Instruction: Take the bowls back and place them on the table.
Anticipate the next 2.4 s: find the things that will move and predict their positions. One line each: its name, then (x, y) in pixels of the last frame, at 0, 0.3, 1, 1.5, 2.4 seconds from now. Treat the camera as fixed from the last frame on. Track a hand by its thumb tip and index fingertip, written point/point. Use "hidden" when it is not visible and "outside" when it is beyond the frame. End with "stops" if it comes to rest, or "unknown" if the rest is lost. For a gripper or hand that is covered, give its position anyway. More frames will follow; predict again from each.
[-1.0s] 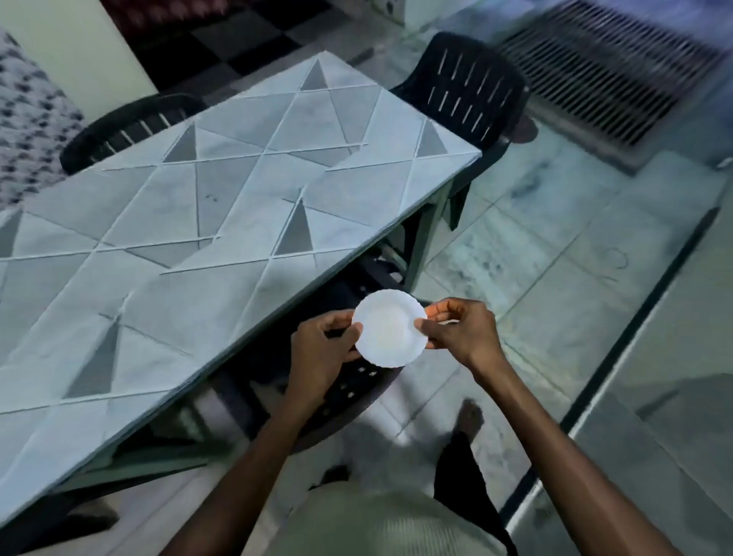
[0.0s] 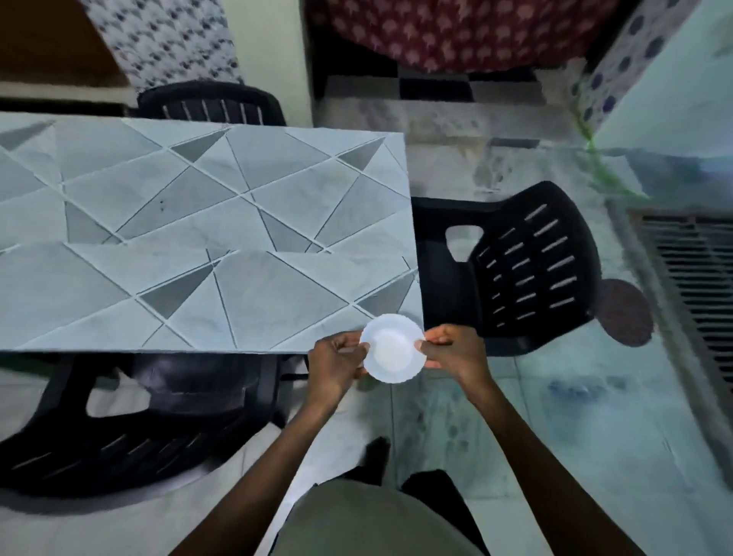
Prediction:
small white bowl: (393, 347) (400, 324) (408, 314) (409, 311) (400, 263)
left hand: (365, 348)/(366, 339) (378, 332)/(379, 330) (401, 330)/(391, 333) (405, 321)/(391, 332) (401, 340)/(390, 334)
right hand: (416, 347)/(424, 343) (417, 315)/(423, 309) (416, 297)/(414, 292) (414, 289)/(420, 289) (421, 260)/(420, 255)

